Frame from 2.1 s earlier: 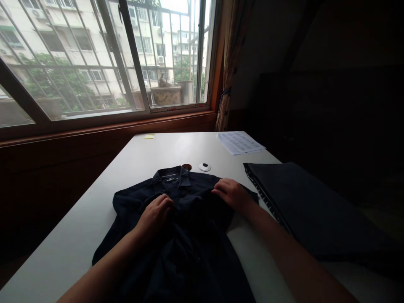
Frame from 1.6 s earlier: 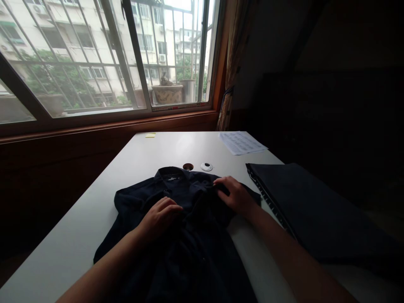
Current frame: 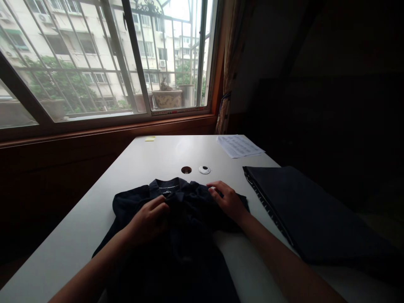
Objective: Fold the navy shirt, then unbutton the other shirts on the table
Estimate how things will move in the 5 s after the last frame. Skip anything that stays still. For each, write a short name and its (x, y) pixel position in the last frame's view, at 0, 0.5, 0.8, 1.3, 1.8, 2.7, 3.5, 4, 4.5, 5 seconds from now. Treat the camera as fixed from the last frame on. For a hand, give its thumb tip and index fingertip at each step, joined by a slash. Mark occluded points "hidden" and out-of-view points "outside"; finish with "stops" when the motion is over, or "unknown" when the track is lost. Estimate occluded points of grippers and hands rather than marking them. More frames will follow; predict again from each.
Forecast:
navy button-up shirt: (180, 240) (196, 231) (204, 226) (190, 235) (145, 220) (96, 204) (95, 200) (89, 201) (37, 215) (37, 215)
gray polo shirt with white trim: (308, 213) (308, 213) (308, 213) (308, 213) (308, 213) (308, 213) (308, 213) (311, 214) (324, 213) (241, 177)

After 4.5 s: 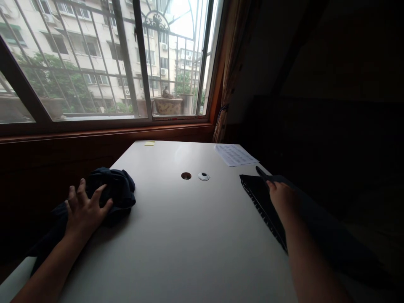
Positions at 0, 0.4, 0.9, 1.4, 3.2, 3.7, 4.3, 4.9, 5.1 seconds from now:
gray polo shirt with white trim: (312, 221) (241, 184) (190, 214) (186, 221) (187, 232) (174, 229) (187, 235) (182, 243) (184, 248)
left hand: (112, 200)/(106, 186) (128, 203)/(133, 196) (127, 204)/(133, 198) (132, 208)/(140, 203) (157, 173)/(161, 173) unknown
right hand: (270, 182)/(270, 185) (251, 155)/(246, 161) (209, 179)/(206, 181) (208, 246)/(199, 226) (212, 302)/(195, 269) (249, 226)/(245, 230) (249, 191)/(247, 194) (196, 230)/(192, 223) (205, 244)/(204, 243)

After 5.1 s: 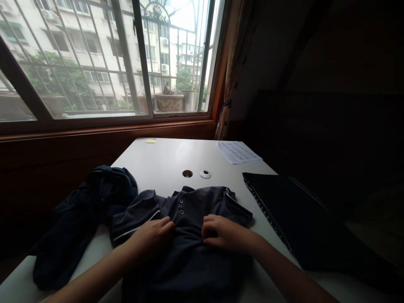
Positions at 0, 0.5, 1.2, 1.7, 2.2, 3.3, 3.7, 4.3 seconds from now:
gray polo shirt with white trim: (184, 248) (186, 258) stops
left hand: (171, 234)/(172, 235) (176, 202)/(181, 200) (183, 211)/(185, 208) (183, 215)/(189, 204) (175, 198)/(177, 199) (185, 207)/(183, 209) stops
right hand: (207, 244)/(205, 243) (191, 207)/(187, 198) (200, 214)/(197, 211) (201, 215)/(200, 212) (199, 207)/(193, 198) (196, 204)/(190, 200) (188, 212)/(185, 208) (188, 211)/(186, 210)

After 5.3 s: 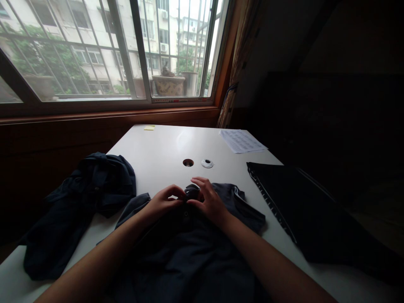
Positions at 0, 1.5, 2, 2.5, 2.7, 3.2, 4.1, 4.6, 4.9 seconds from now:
left hand: (184, 202)/(185, 197) (186, 200)/(188, 199) (188, 211)/(187, 209) (186, 208)/(182, 208) (185, 211)/(179, 210) (185, 211)/(182, 210) (185, 209)/(178, 210) (185, 209)/(180, 212) (183, 208)/(185, 208)
right hand: (189, 202)/(192, 182) (201, 192)/(201, 192) (198, 192)/(198, 189) (199, 195)/(196, 191) (192, 207)/(191, 207) (190, 213)/(190, 212) (186, 213)/(187, 211) (186, 211)/(189, 211) (188, 210)/(188, 192)

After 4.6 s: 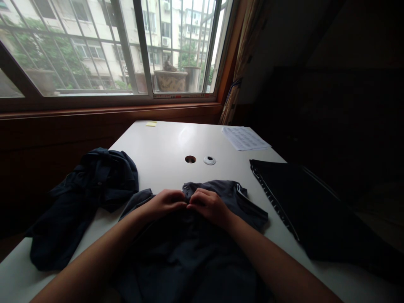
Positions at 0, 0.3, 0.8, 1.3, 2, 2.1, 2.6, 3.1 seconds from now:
gray polo shirt with white trim: (188, 246) (188, 246) (189, 246) (189, 246) (189, 244) (189, 244) (189, 236) (191, 241)
left hand: (188, 205)/(183, 208) (186, 204)/(188, 204) (187, 209)/(187, 200) (185, 205)/(183, 198) (175, 191)/(178, 188) (174, 194)/(178, 188) (165, 178)/(163, 181) (178, 197)/(177, 197)
right hand: (189, 207)/(192, 207) (190, 206)/(191, 188) (191, 204)/(189, 187) (197, 202)/(197, 201) (205, 187)/(202, 183) (208, 187)/(205, 182) (216, 178)/(214, 178) (206, 186)/(204, 186)

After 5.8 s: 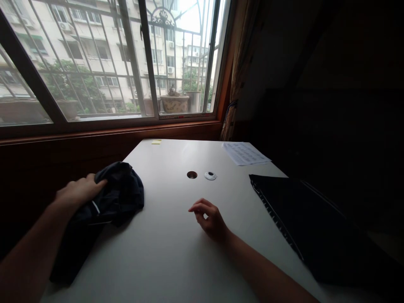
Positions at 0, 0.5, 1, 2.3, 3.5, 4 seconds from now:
black shirt: (312, 226) (312, 226) (312, 226) (318, 227) (206, 228) (205, 205)
left hand: (110, 179)/(93, 182) (117, 175)/(115, 159) (131, 184)/(127, 174) (129, 187)/(127, 176) (181, 213)/(182, 201) (148, 186)/(151, 181)
right hand: (198, 213)/(190, 213) (197, 215)/(189, 216) (207, 202)/(199, 201) (267, 188)/(267, 189) (184, 188)/(176, 192) (251, 151)/(239, 154)

